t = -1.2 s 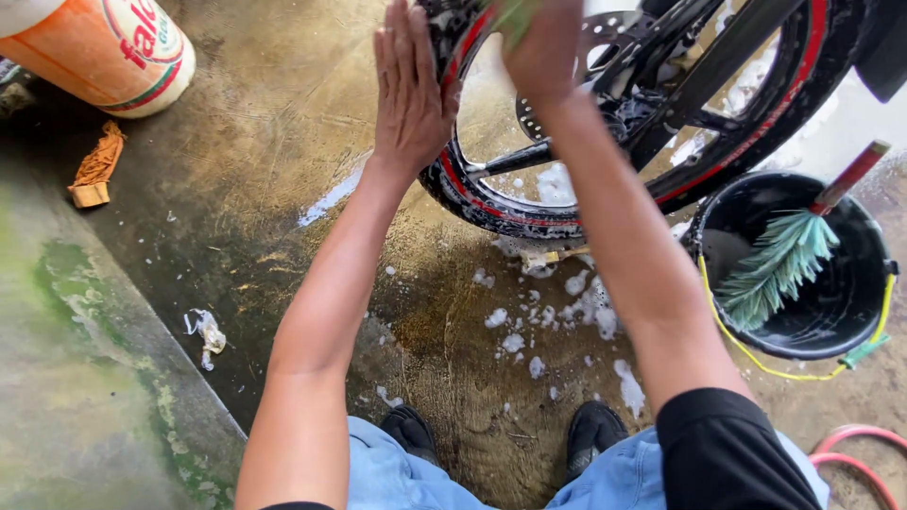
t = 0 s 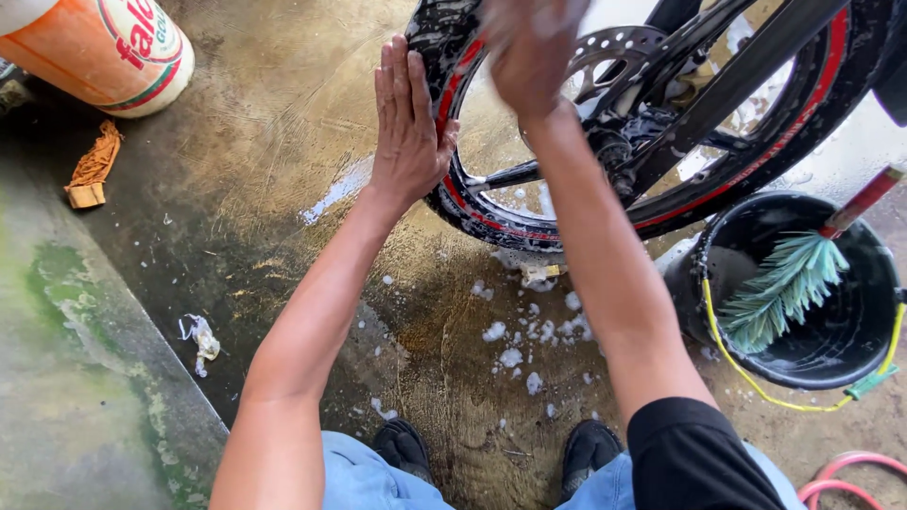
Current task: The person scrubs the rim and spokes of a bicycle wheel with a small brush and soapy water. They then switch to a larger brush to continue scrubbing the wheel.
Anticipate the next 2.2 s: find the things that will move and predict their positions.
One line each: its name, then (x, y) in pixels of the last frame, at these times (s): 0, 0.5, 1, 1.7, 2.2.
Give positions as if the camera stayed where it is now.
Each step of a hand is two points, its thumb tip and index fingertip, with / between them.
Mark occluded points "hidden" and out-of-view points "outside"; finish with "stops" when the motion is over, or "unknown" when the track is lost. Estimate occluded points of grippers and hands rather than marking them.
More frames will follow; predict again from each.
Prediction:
green scrubbing sponge: hidden hidden hidden (434, 178) (418, 105)
left hand: (454, 116)/(417, 63) (454, 143)/(414, 85) (440, 162)/(415, 93) (442, 183)/(398, 125) (400, 178)/(393, 134)

